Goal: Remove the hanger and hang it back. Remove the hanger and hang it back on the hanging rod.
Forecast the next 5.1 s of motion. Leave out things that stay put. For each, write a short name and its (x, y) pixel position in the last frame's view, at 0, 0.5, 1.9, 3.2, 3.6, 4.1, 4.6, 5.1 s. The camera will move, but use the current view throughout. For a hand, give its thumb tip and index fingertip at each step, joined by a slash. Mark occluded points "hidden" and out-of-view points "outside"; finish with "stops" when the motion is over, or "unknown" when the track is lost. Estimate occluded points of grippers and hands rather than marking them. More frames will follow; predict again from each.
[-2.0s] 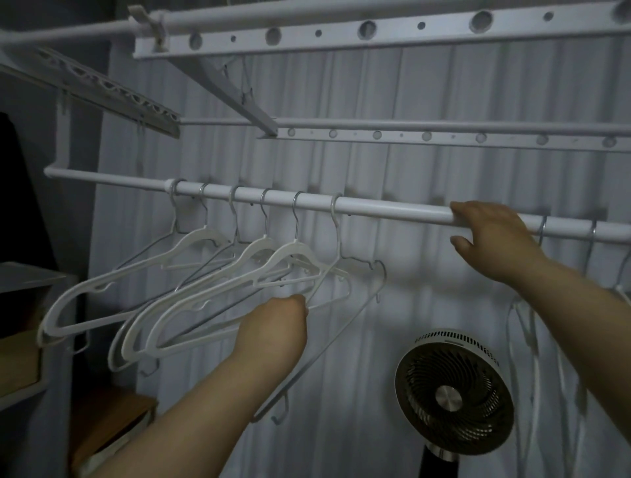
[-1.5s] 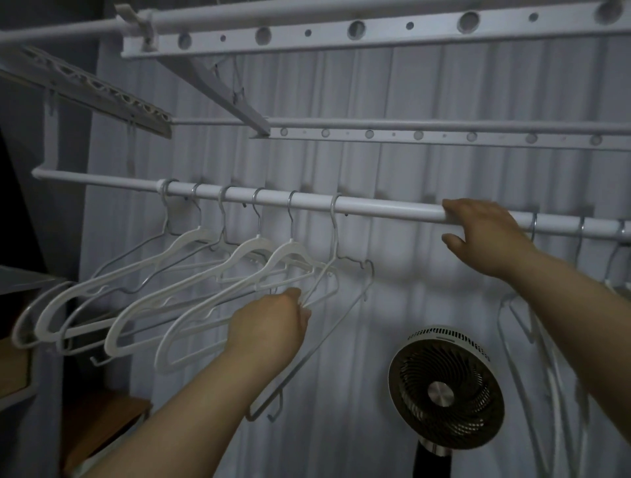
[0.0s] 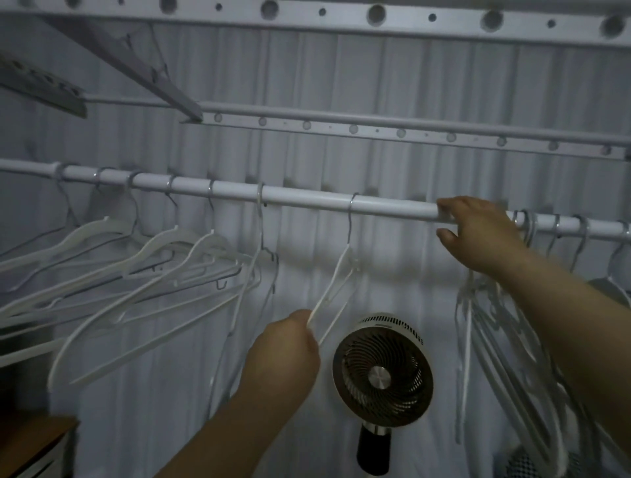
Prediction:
gray wire hanger: (246, 315) (246, 315) (218, 295) stops
white plastic hanger: (330, 301) (271, 290) (235, 301) (235, 301) (287, 298) (279, 294) (266, 295) (266, 295)
white plastic hanger: hidden hidden hidden hidden (458, 333) (458, 333) (458, 333) (466, 322)
left hand: (300, 320)/(313, 328) (237, 314)/(251, 312) (188, 296)/(187, 316) (285, 305)/(260, 273) (313, 328)/(277, 304) (242, 312)/(245, 313) (274, 302)/(254, 283) (501, 367)/(476, 335)
right hand: (434, 229)/(436, 201) (372, 219)/(376, 192) (366, 223)/(370, 195) (363, 228)/(370, 194) (367, 228)/(368, 195) (371, 229)/(370, 194) (381, 226)/(381, 190) (504, 228)/(499, 216)

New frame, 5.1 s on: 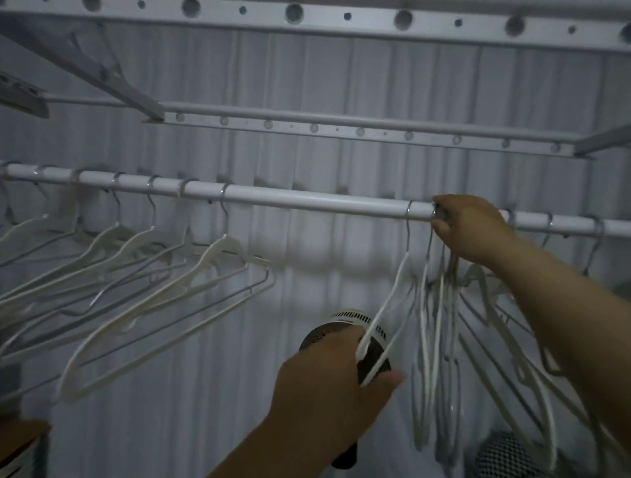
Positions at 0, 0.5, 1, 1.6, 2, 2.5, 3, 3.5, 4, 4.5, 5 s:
white plastic hanger: (392, 310) (358, 301) (258, 297) (233, 291) (237, 289) (230, 299) stops
white plastic hanger: hidden hidden hidden hidden hidden hidden (431, 323) (405, 313) (331, 306) (292, 300) (283, 301)
left hand: (402, 350)/(388, 321) (311, 316)/(316, 328) (209, 331)/(212, 338) (169, 315)/(178, 332) (175, 308)/(184, 308) (195, 297)/(185, 282) (455, 347)/(418, 313) (399, 335)/(407, 328) (322, 327)/(342, 337) (279, 327)/(292, 335) (272, 322)/(283, 326)
right hand: (434, 220)/(433, 209) (423, 227)/(425, 201) (365, 215)/(360, 188) (364, 213)/(359, 192) (363, 215)/(359, 193) (365, 213)/(368, 182) (429, 222)/(432, 209) (426, 231)/(427, 196) (433, 232)/(431, 197) stops

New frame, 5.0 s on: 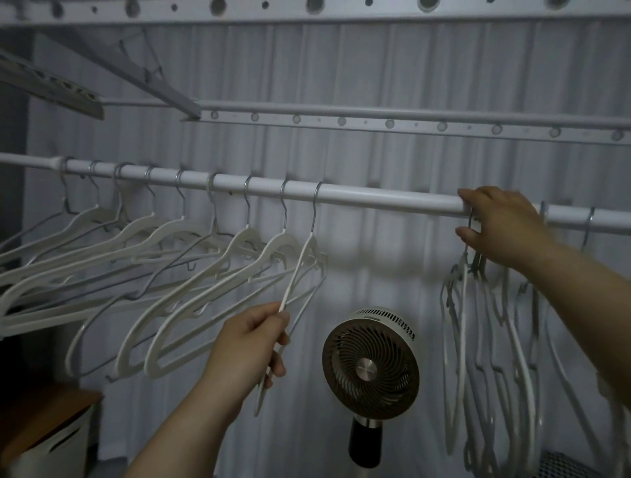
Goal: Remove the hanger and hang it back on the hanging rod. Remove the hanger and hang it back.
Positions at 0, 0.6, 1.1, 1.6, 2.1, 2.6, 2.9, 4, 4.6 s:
white plastic hanger: (298, 291) (314, 293) stops
white plastic hanger: hidden hidden (443, 324) (468, 318) (455, 310) (383, 295) (363, 290) (343, 302) (343, 302)
gray wire hanger: hidden hidden hidden hidden hidden hidden hidden (469, 329) (494, 327)
gray wire hanger: hidden hidden hidden hidden hidden hidden hidden (541, 353) (529, 337)
left hand: (284, 309)/(294, 313) (297, 301)/(299, 289) (436, 324)/(435, 298) (441, 331)/(467, 350) (405, 325)/(441, 343) (343, 321)/(353, 323) (319, 314)/(335, 323) (496, 330)/(489, 322) (436, 337)/(466, 333)
right hand: (454, 230)/(456, 190) (455, 220)/(466, 184) (459, 213)/(458, 192) (462, 214)/(456, 193) (468, 218)/(465, 194) (471, 220)/(469, 198) (469, 222)/(465, 195) (478, 222)/(482, 190) (479, 222)/(483, 197)

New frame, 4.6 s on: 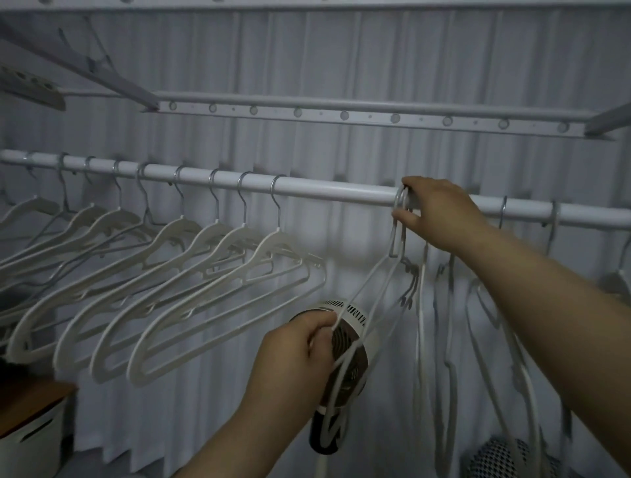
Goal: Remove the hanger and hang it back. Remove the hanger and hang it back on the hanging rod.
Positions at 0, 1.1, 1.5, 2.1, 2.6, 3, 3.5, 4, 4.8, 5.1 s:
gray wire hanger: (365, 310) (283, 291) (281, 291) (254, 310) stops
gray wire hanger: (380, 330) (380, 330) (380, 330) (380, 330) (384, 319) (374, 320) (367, 320) (349, 308) (341, 316) (341, 316)
left hand: (324, 321)/(354, 318) (222, 302)/(234, 288) (215, 298)/(225, 281) (382, 324)/(362, 290) (380, 339)/(380, 332) (348, 348)/(371, 335) (345, 346)/(365, 336) (298, 312)/(322, 299) (323, 321)/(315, 294) (378, 342)/(384, 331)
right hand: (392, 210)/(401, 186) (387, 211)/(397, 185) (388, 210)/(396, 183) (392, 208)/(401, 174) (394, 211)/(399, 179) (392, 211)/(398, 179) (390, 209)/(397, 178) (389, 213)/(395, 178) (409, 214)/(420, 169) (446, 223)/(460, 187)

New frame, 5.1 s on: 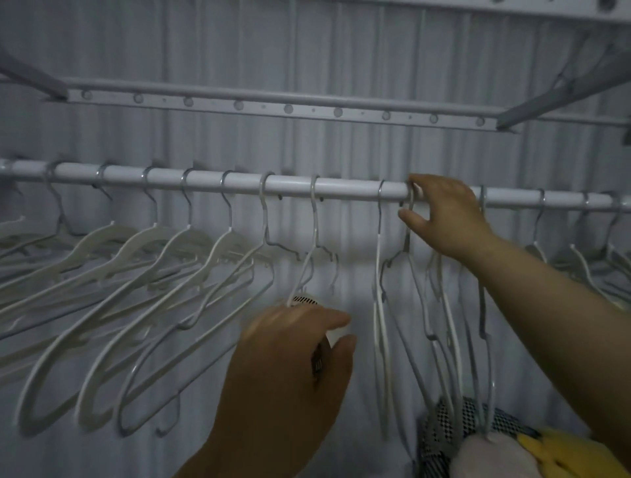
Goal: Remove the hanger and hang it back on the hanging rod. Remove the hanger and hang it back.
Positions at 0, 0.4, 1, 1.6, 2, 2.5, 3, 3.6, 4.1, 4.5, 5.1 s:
white plastic hanger: (381, 310) (394, 301) (398, 298) (387, 292) (365, 306) stops
gray wire hanger: (414, 330) (414, 330) (414, 330) (414, 330) (401, 316) (408, 296) (409, 292) (456, 301) stops
white plastic hanger: hidden (462, 308) (462, 308) (462, 308) (462, 308) (462, 308) (462, 308) (462, 308) (462, 308) (493, 303) (494, 289)
gray wire hanger: hidden hidden (453, 321) (453, 321) (453, 321) (453, 321) (453, 321) (453, 321) (453, 321) (453, 321) (435, 318)
left hand: (355, 333)/(356, 321) (402, 337)/(379, 287) (377, 318)/(372, 330) (365, 323)/(391, 354) (467, 300)/(443, 286) (419, 328)/(409, 291) (403, 320)/(398, 278) (560, 320)/(505, 287) (587, 321)/(492, 265) (522, 332)/(495, 292) (501, 323)/(483, 282)
right hand: (397, 212)/(407, 177) (396, 204)/(396, 180) (409, 203)/(402, 181) (401, 204)/(394, 181) (407, 208)/(402, 170) (423, 215)/(411, 178) (427, 213)/(415, 176) (462, 216)/(458, 185) (495, 219)/(479, 183) (516, 215)/(506, 176) (528, 211)/(511, 182)

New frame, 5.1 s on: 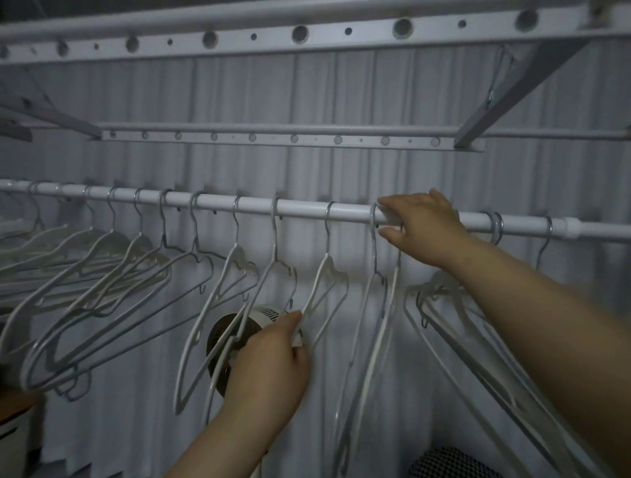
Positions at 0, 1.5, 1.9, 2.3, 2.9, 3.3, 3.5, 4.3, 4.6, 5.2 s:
white plastic hanger: (317, 301) (300, 301) (299, 318) stops
gray wire hanger: (360, 340) (328, 335) (324, 329) stops
white plastic hanger: (385, 335) (385, 335) (385, 335) (385, 335) (423, 331) (408, 328) (413, 329) (467, 343) stops
white plastic hanger: hidden hidden hidden (477, 349) (477, 349) (477, 349) (477, 349) (456, 341) (451, 325) (473, 317)
left hand: (291, 330)/(302, 292) (261, 319)/(276, 286) (276, 296)/(281, 269) (413, 319)/(383, 272) (391, 343)/(400, 311) (368, 340)/(370, 307) (378, 337)/(369, 300) (457, 373)/(447, 336) (427, 357)/(424, 312) (531, 371)/(493, 358)
right hand: (378, 227)/(375, 199) (345, 226)/(350, 200) (360, 214)/(369, 178) (457, 229)/(459, 215) (476, 240)/(467, 208) (475, 242)/(467, 210) (471, 242)/(464, 209) (490, 244)/(485, 206) (488, 246)/(480, 201) (543, 262)/(551, 219)

